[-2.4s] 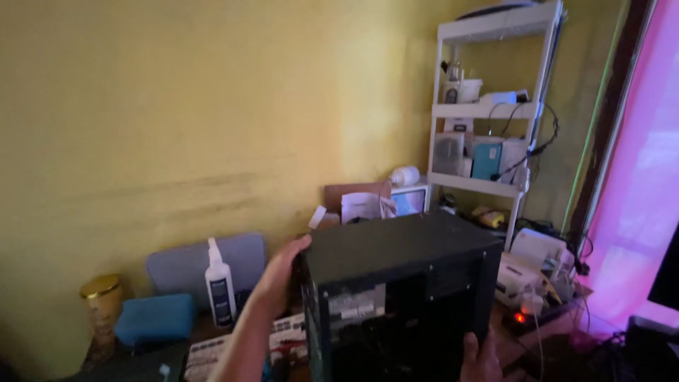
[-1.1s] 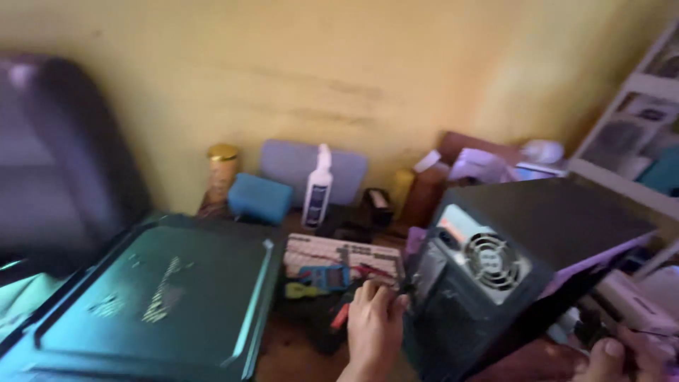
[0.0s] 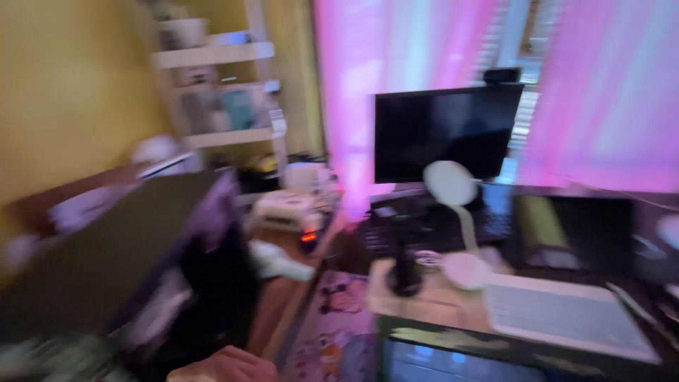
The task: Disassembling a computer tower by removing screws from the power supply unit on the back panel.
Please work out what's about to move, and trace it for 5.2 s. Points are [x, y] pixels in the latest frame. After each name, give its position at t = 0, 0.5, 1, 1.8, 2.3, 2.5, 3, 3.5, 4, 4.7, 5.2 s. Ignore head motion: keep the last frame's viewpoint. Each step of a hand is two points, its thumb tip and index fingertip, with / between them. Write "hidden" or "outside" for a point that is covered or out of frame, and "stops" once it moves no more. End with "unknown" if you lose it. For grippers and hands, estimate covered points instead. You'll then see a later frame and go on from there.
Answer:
black cleaning cloth: hidden outside outside [676, 236] [451, 169] [374, 171] [217, 176] [214, 202] [205, 261] outside [87, 356]

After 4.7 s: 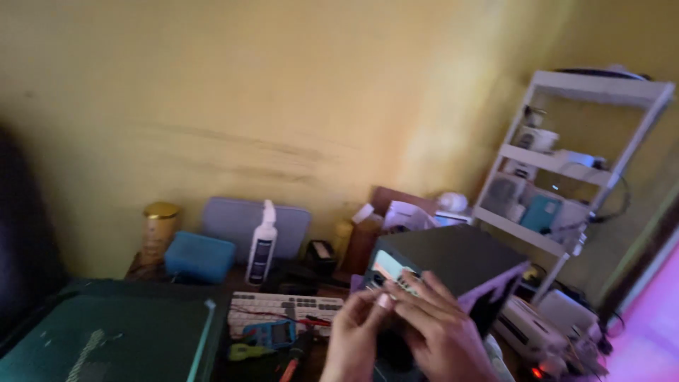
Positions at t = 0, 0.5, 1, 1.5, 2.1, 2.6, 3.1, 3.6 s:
black cleaning cloth: [392, 340] [367, 261] [380, 260] [363, 312] [341, 353] [373, 363] [359, 364] [345, 361]
left hand: [383, 296]/[389, 290] [379, 277]/[390, 265] [433, 317]/[399, 278] [389, 334]/[361, 309] [373, 365]/[352, 346] [387, 380]/[386, 366] [360, 368]/[356, 359] [344, 364]/[344, 358]
right hand: [413, 323]/[392, 296] [446, 272]/[438, 247] [453, 266]/[438, 243] [442, 271]/[429, 260] [442, 274]/[430, 263] [434, 273]/[428, 262] [429, 270]/[424, 257] [430, 272]/[427, 263]

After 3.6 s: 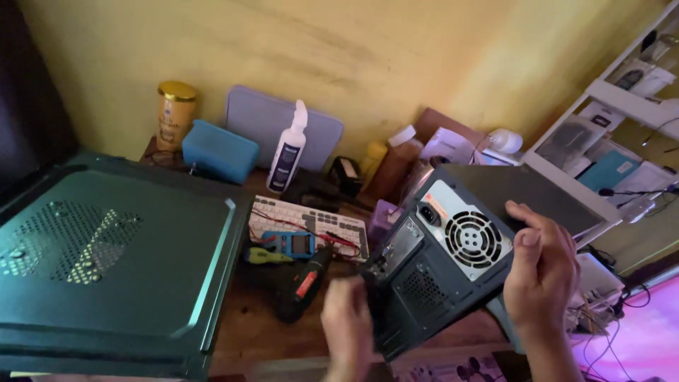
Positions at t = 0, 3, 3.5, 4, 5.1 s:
black cleaning cloth: [370, 292] hidden hidden [505, 334] [354, 288]
left hand: [368, 295]/[370, 289] [371, 318]/[362, 276] [374, 317]/[367, 273] [394, 294]/[385, 266] [439, 226]/[425, 204]

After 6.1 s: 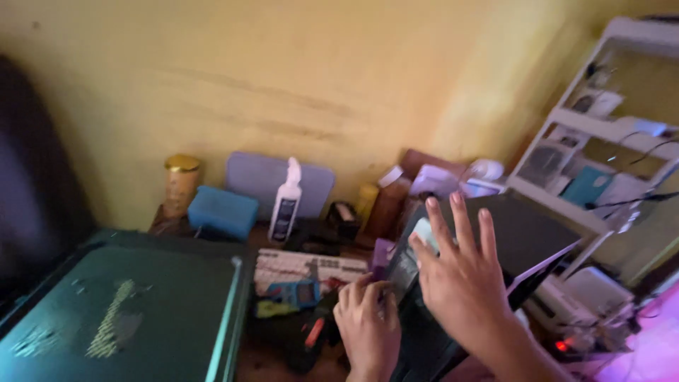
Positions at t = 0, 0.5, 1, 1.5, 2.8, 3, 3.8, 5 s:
green-handled screwdriver: [275, 309] [275, 309] [313, 301] [353, 292] [299, 272] [295, 271] [333, 277] [369, 280]
left hand: [390, 293]/[386, 284] [306, 324]/[308, 287] [294, 308]/[281, 296] [335, 311]/[348, 275] [310, 274]/[310, 260] [308, 267]/[312, 252] [326, 288]/[330, 266] [376, 294]/[371, 268]
right hand: [424, 263]/[418, 235] [419, 256]/[425, 246] [422, 266]/[428, 255] [389, 280]/[379, 273] [338, 212]/[327, 218] [342, 247]/[344, 242] [350, 276]/[347, 268] [406, 268]/[393, 265]

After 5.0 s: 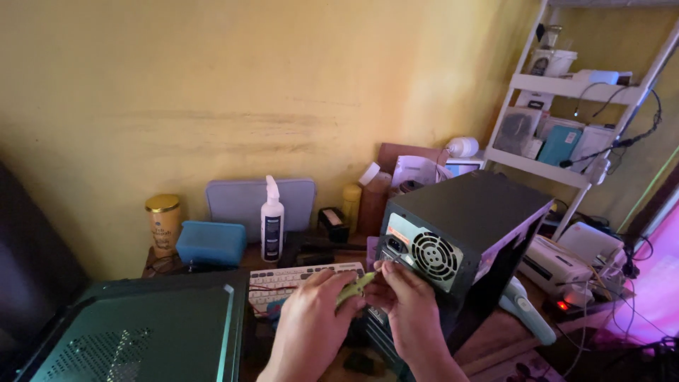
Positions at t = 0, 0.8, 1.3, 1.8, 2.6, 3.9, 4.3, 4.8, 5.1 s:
green-handled screwdriver: [355, 288] [363, 284] [370, 276] [374, 271] [370, 273] [364, 278] [368, 277] [365, 276] [368, 267]
left hand: [361, 301]/[352, 277] [364, 298]/[362, 274] [365, 296]/[369, 272] [370, 302]/[373, 271] [365, 287]/[367, 269] [376, 287]/[356, 269] [389, 283]/[361, 268] [383, 277]/[360, 268] [361, 269]/[346, 276]

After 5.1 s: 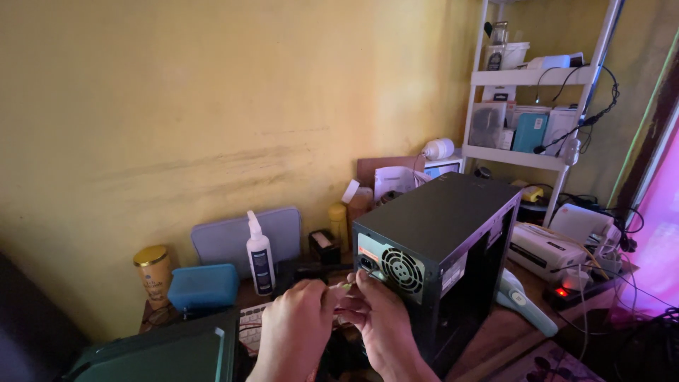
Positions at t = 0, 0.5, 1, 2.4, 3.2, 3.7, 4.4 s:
green-handled screwdriver: [343, 289] [339, 290] [336, 293] [336, 303] [334, 303] [335, 304] [333, 295]
left hand: [333, 293]/[319, 302] [337, 296]/[322, 298] [342, 299]/[323, 304] [356, 320]/[331, 302] [348, 312]/[327, 299] [356, 318]/[331, 288] [340, 302]/[324, 288]

